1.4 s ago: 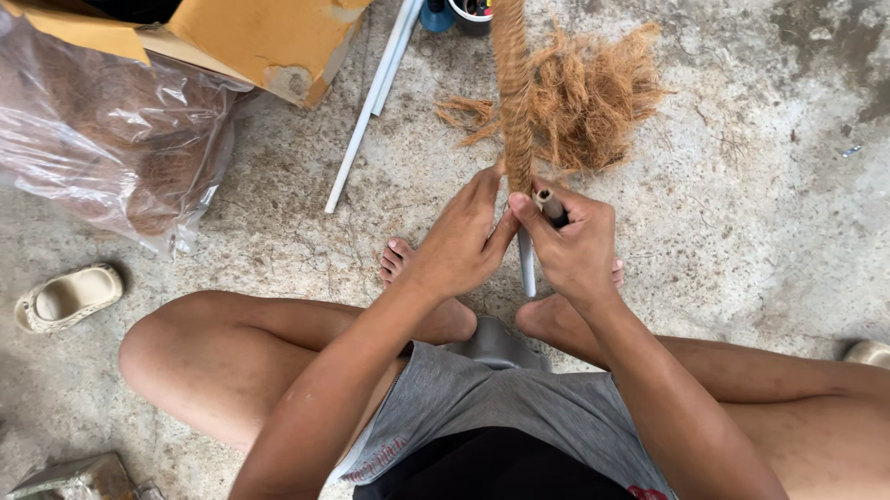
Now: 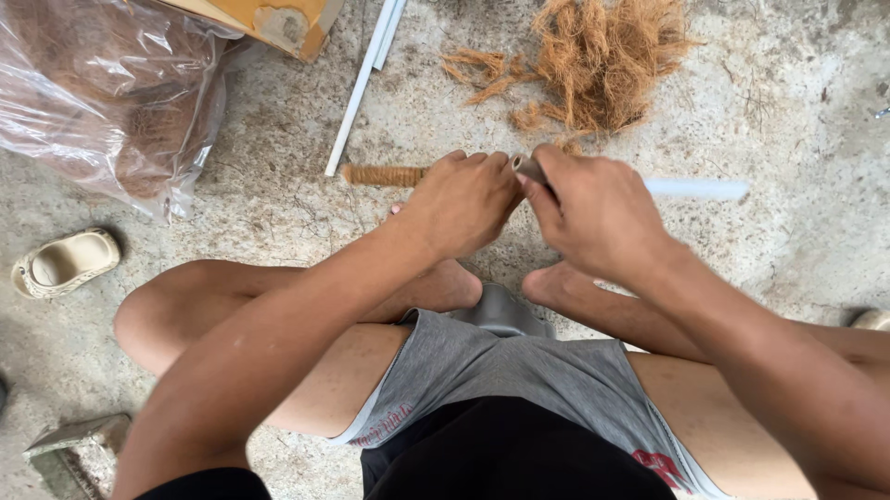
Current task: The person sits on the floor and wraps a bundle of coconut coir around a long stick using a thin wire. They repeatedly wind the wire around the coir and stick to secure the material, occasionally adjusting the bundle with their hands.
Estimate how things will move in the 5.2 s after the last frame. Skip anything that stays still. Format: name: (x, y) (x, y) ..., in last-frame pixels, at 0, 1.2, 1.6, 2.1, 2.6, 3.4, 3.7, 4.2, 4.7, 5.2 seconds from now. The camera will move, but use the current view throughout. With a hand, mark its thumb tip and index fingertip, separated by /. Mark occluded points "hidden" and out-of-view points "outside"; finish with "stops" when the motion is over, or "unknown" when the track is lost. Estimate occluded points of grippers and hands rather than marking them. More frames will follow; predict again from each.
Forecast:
coir-wrapped white pipe: (535, 182) (569, 136) (575, 152) (577, 178) (554, 145) (540, 150) (532, 148) (535, 144) stops
cardboard spool of thin black wire: (530, 169) (661, 187) (675, 163) (606, 189) (627, 173) (603, 149) (591, 144) (609, 165) (613, 167) (616, 165)
left hand: (517, 198)/(499, 190) (558, 136)/(576, 171) (558, 134)/(577, 185) (550, 163)/(557, 227) (525, 139)/(543, 198) (529, 132)/(539, 181) (516, 126)/(527, 176) (510, 135)/(531, 188) (522, 132)/(538, 186) (520, 130)/(539, 184)
right hand: (534, 184)/(542, 187) (641, 175)/(634, 206) (660, 151)/(647, 188) (589, 172)/(581, 186) (573, 171)/(569, 161) (552, 151)/(554, 154) (544, 144)/(544, 151) (560, 154)/(556, 155) (573, 147)/(561, 174) (581, 157)/(578, 184)

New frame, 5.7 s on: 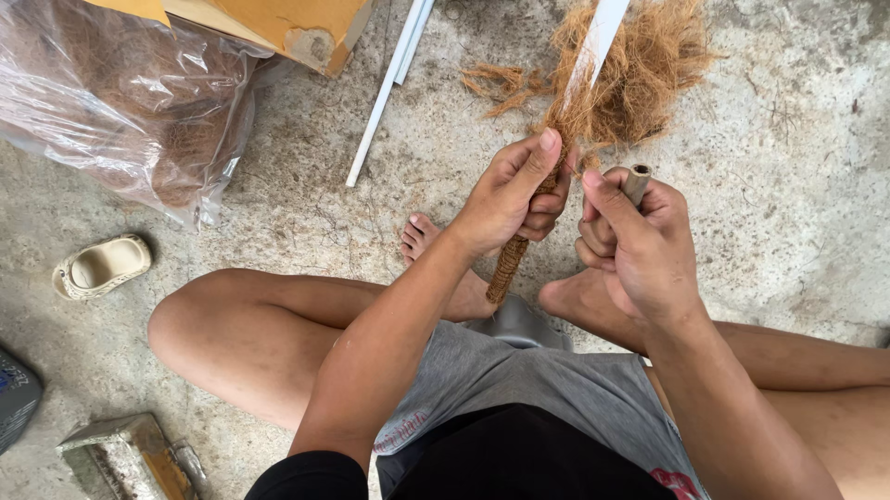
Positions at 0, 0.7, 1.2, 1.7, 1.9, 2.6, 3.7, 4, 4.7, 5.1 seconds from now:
coir-wrapped white pipe: (563, 139) (619, 320) (616, 173) (594, 303) (559, 347) (512, 325) (517, 300) (521, 289) (534, 262) (546, 242)
cardboard spool of thin black wire: (633, 190) (608, 197) (575, 222) (589, 269) (571, 288) (534, 315) (533, 294) (534, 279) (529, 255) (480, 233)
left hand: (543, 136)/(567, 175) (600, 294)/(535, 316) (571, 161)/(544, 225) (572, 289)/(565, 311) (565, 349)/(547, 338) (524, 302)/(505, 301) (539, 308)/(539, 290) (545, 296)/(535, 281) (504, 257)/(512, 237) (516, 266)/(470, 236)
right hand: (599, 181)/(601, 217) (579, 220)/(616, 241) (557, 231)/(573, 225) (589, 270)/(580, 290) (565, 294)/(567, 318) (543, 319)/(535, 302) (538, 331)/(552, 299) (555, 317)/(558, 291) (543, 290)/(569, 279) (548, 280)/(577, 278)

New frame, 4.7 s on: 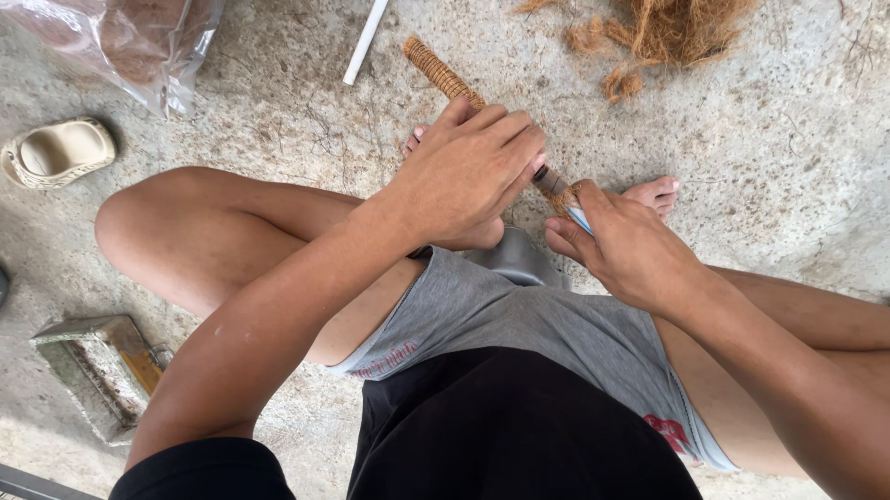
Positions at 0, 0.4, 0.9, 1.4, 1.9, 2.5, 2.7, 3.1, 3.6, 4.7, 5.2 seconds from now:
coir-wrapped white pipe: (549, 185) (568, 162) (585, 120) (610, 63) (559, 57) (484, 97) (484, 97) (484, 97) (489, 100) (570, 57) (584, 49)
cardboard spool of thin black wire: (544, 176) (488, 146) (517, 118) (574, 90) (529, 107) (473, 135) (483, 147) (497, 147) (544, 144) (603, 35) (632, 14)
left hand: (514, 178)/(526, 154) (528, 189)/(475, 150) (548, 135)/(521, 117) (587, 107)/(572, 113) (533, 118)/(524, 121) (484, 133)/(475, 121) (493, 147)/(470, 112) (496, 157)/(484, 114) (503, 108)/(482, 107) (555, 84)/(532, 95) (551, 93)/(520, 112)
right hand: (553, 220)/(584, 211) (561, 208)/(593, 209) (569, 158)/(598, 165) (595, 84)/(625, 91) (556, 93)/(579, 97) (506, 149)/(527, 111) (510, 138)/(499, 122) (508, 134)/(502, 140) (518, 131)/(525, 140) (571, 6)/(564, 56) outside/(578, 39)

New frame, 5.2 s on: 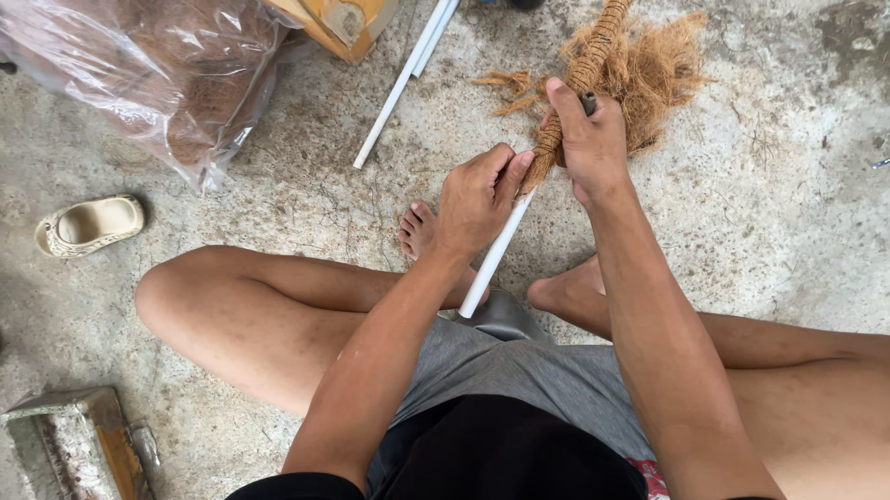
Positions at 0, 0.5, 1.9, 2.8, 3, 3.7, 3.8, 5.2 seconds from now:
coir-wrapped white pipe: (553, 128) (692, 78) (663, 68) (498, 76) (467, 70) (478, 78) (479, 74) (533, 95)
cardboard spool of thin black wire: (587, 107) (748, 56) (711, 48) (670, 85) (666, 76) (697, 91) (710, 87) (736, 109)
left hand: (531, 156)/(508, 171) (488, 195)/(476, 217) (495, 142)/(498, 94) (520, 83)/(507, 82) (493, 80)/(482, 79) (513, 94)/(507, 83) (518, 104)/(511, 84) (549, 129)/(538, 148)
right hand: (555, 83)/(550, 124) (719, 14)/(703, 54) (689, 15)/(658, 67) (698, 56)/(646, 87) (698, 50)/(656, 91) (684, 59)/(680, 112) (699, 57)/(688, 113) (723, 82)/(709, 125)

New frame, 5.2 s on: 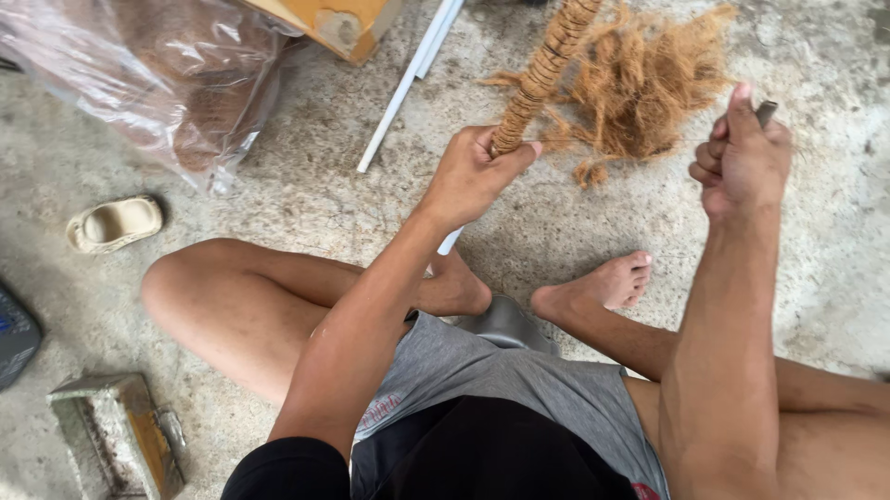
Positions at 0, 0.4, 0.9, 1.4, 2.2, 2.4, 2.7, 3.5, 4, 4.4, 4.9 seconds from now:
coir-wrapped white pipe: (521, 111) (660, 136) outside (875, 128) (770, 17) outside outside outside outside outside outside
cardboard spool of thin black wire: (761, 117) (670, 157) outside (879, 147) (767, 46) (829, 6) outside outside outside outside outside
small tuft of coconut coir: hidden hidden hidden (673, 51) outside outside outside outside outside outside outside
left hand: (541, 146)/(530, 166) (628, 204)/(608, 202) (607, 155)/(606, 151) (638, 93)/(636, 89) outside outside outside outside outside outside outside
right hand: (747, 85)/(728, 134) (615, 151)/(620, 162) outside (826, 128)/(813, 140) (701, 25)/(698, 35) outside outside outside outside outside outside

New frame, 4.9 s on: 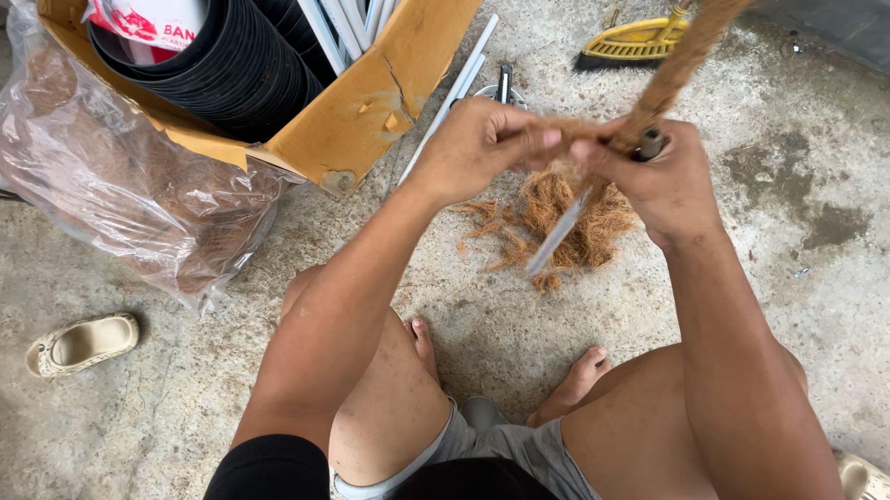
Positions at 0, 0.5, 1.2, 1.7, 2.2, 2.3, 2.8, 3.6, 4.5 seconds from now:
cardboard spool of thin black wire: (648, 144) (625, 150) (638, 141) (652, 152) (647, 146) (652, 140) (683, 122) (698, 111) (696, 109)
small tuft of coconut coir: (563, 128) (576, 91) (566, 154) (567, 139) (568, 123) (573, 125) (555, 131) (592, 153) (595, 145)
left hand: (552, 132)/(555, 139) (562, 116)/(570, 91) (576, 138)/(613, 91) (568, 144)/(588, 94) (570, 130)/(581, 114) (572, 135)/(589, 127) (549, 124)/(557, 138) (585, 164)/(600, 143) (594, 146)/(591, 132)
right hand: (579, 152)/(587, 148) (576, 132)/(584, 125) (565, 149)/(568, 143) (576, 165)/(580, 150) (572, 145)/(580, 134) (576, 141)/(584, 131) (638, 94)/(613, 137) (666, 68)/(639, 131) (684, 63)/(636, 108)

